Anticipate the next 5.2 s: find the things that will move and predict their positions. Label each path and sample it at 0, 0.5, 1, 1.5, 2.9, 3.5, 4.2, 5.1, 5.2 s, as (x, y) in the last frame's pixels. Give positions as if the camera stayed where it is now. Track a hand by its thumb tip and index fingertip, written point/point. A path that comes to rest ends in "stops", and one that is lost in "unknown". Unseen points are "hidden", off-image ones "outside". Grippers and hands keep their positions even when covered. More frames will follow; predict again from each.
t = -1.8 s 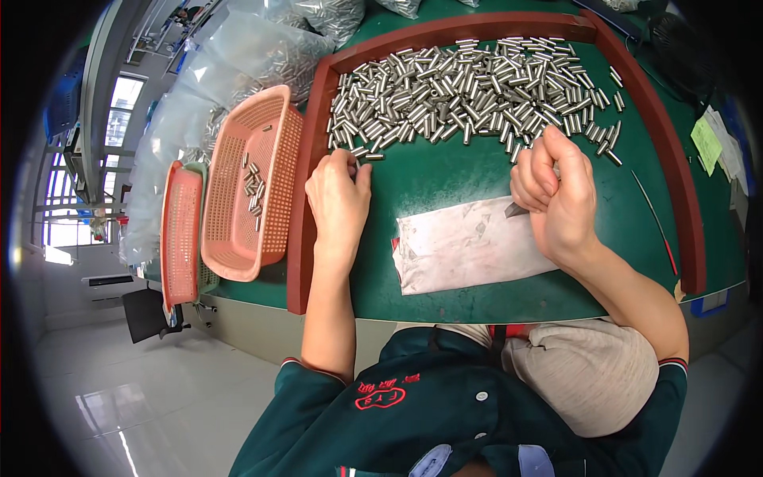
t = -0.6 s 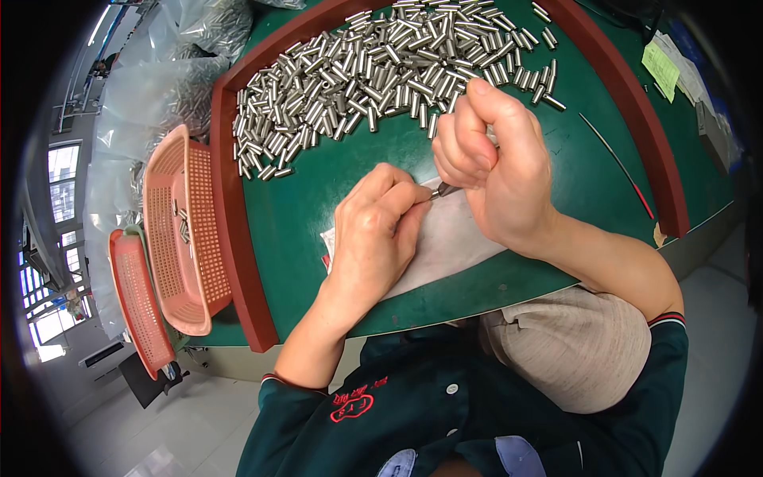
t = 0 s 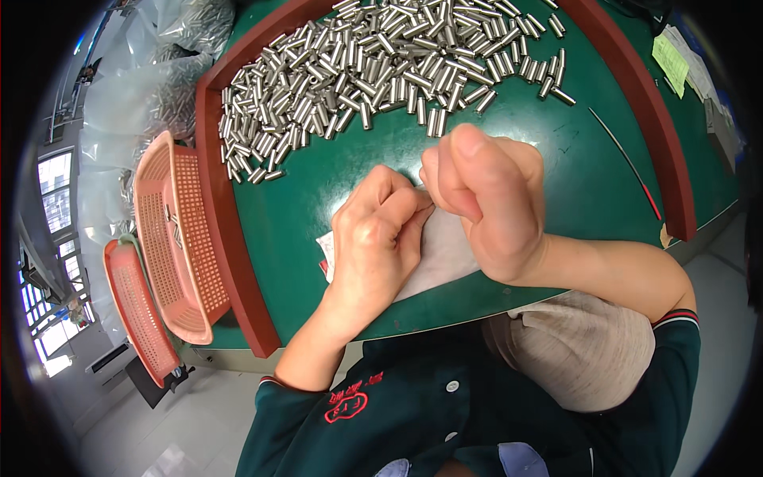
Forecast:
dark metal deburring tool: (456, 194) (466, 183) (468, 184) (459, 190) (452, 197) (454, 192) (457, 186) (443, 190) (444, 188)
small steel pin: (366, 116) (366, 116) (364, 113) (432, 191) (355, 181) hidden hidden hidden hidden
left hand: (418, 208)/(420, 204) (319, 156)/(350, 157) (365, 125)/(348, 128) (420, 204)/(410, 200) (381, 183)/(377, 181) (318, 117)/(322, 130) (420, 196)/(409, 193) (423, 200)/(414, 200) (422, 201)/(413, 201)
right hand: (460, 127)/(483, 207) (520, 71)/(524, 156) (510, 59)/(523, 147) (491, 73)/(511, 154) (473, 100)/(493, 172) unknown

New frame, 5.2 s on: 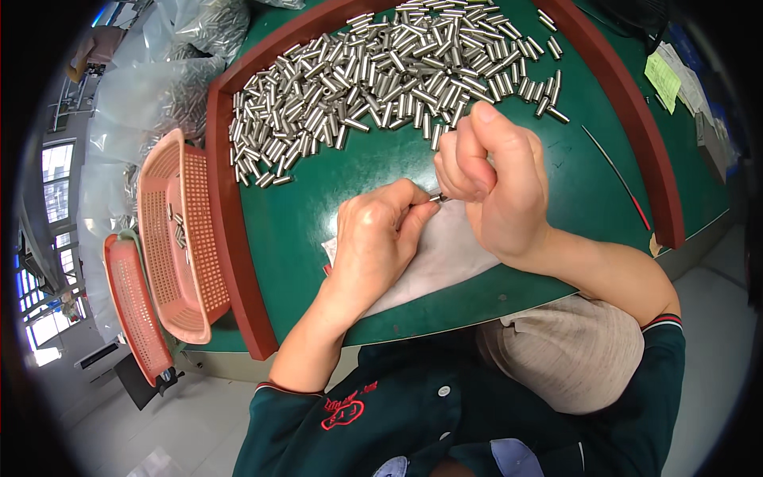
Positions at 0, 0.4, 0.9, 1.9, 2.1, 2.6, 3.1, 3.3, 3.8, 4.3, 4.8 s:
dark metal deburring tool: (445, 197) (446, 193) (446, 196) (453, 201) (452, 198) (453, 200) (453, 197) (450, 199) (457, 196) (459, 204) (454, 208)
small steel pin: (434, 198) (433, 197) (434, 200) (376, 171) (380, 161) hidden hidden hidden hidden hidden hidden
small steel pin: (355, 125) (355, 125) (355, 125) (355, 125) (355, 125) (355, 125) (356, 136) (357, 143) (439, 208) stops
left hand: (422, 211)/(413, 211) (422, 209)/(413, 208) (422, 210)/(414, 212) (358, 164)/(372, 159) (369, 163)/(375, 152) (295, 134)/(325, 149) (355, 146)/(351, 129) (349, 144)/(343, 132) (423, 216)/(414, 215) stops
right hand: (476, 107)/(489, 182) (491, 90)/(504, 167) (489, 92)/(502, 169) (475, 94)/(489, 168) (471, 94)/(487, 163) (473, 93)/(490, 163) (473, 92)/(490, 161) (472, 90)/(491, 161) (493, 91)/(503, 162) (490, 97)/(507, 170) (484, 110)/(499, 188)

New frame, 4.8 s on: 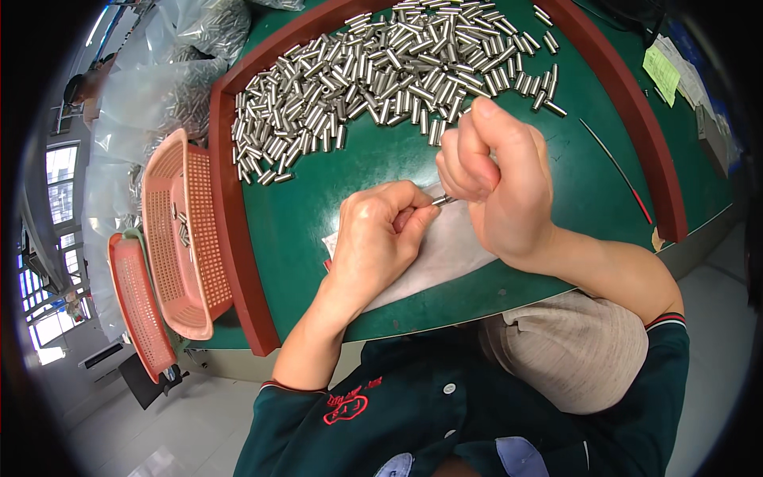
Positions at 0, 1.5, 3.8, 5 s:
small steel pin: hidden (353, 135) (383, 199) hidden
left hand: (425, 213)/(416, 213) (347, 146)/(336, 149) (355, 211)/(348, 208) (340, 138)/(326, 142)
right hand: (478, 99)/(496, 178) (470, 90)/(493, 161) (457, 129)/(474, 187) (469, 95)/(491, 168)

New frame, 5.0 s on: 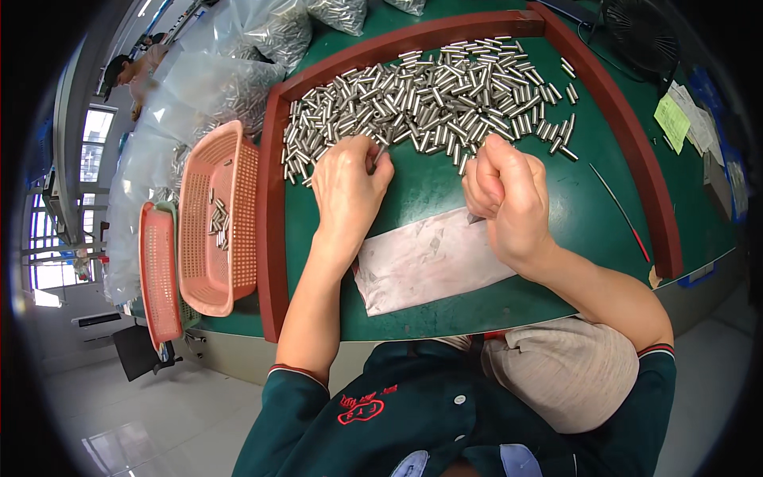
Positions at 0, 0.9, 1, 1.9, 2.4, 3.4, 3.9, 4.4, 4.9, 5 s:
dark metal deburring tool: (475, 217) hidden hidden hidden (466, 211) (458, 211) hidden hidden hidden hidden
small steel pin: (379, 155) (454, 220) (454, 220) (455, 220) (454, 220) (363, 157) hidden hidden hidden hidden
left hand: (381, 159)/(369, 161) (444, 231)/(435, 226) (444, 231)/(434, 226) (444, 229)/(438, 222) (445, 230)/(436, 225) (354, 150)/(369, 146) (378, 167)/(373, 170) (457, 241)/(440, 238) (430, 242)/(415, 235) (437, 236)/(428, 231)

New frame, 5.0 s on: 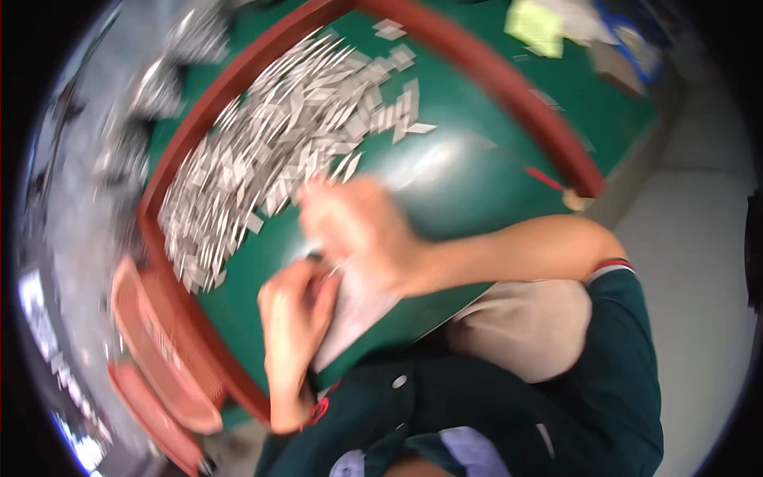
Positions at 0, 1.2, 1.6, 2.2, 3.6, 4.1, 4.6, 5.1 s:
dark metal deburring tool: hidden hidden hidden hidden (334, 256) (331, 271) (326, 274) (321, 278)
left hand: (328, 282)/(318, 282) (330, 278)/(319, 279) (331, 277)/(323, 276) (332, 276)/(323, 270) (317, 270)/(310, 269) (322, 273)/(315, 273) stops

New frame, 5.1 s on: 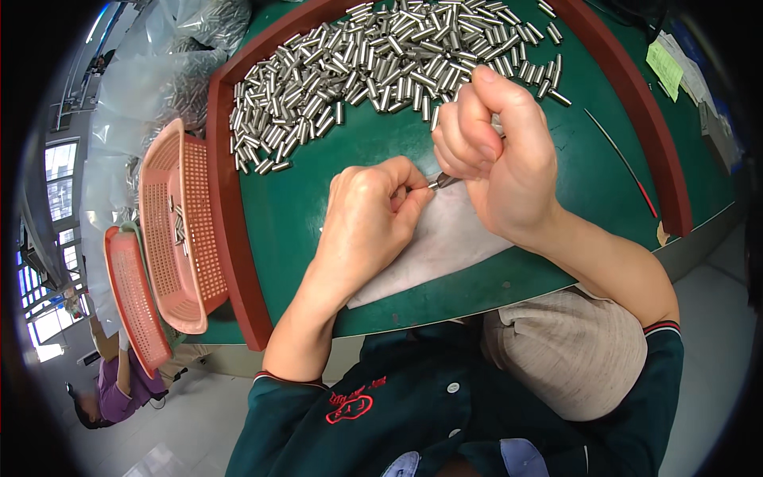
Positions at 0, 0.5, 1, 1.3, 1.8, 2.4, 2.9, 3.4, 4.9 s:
dark metal deburring tool: (444, 177) (439, 177) (443, 183) (445, 186) (446, 185) (450, 180) (470, 168) (467, 181) hidden
small steel pin: (433, 185) (434, 186) (434, 186) (299, 127) hidden hidden hidden hidden hidden
small steel pin: (340, 113) (340, 113) (340, 113) (340, 113) (386, 150) (447, 204) (441, 196) (444, 191) (418, 190)
left hand: (416, 195)/(410, 196) (418, 196)/(412, 197) (415, 187)/(411, 183) (274, 119)/(294, 111) (357, 119)/(345, 117) (452, 228)/(406, 219) (450, 215)/(415, 207) (433, 203)/(421, 201) (398, 202)/(384, 198)

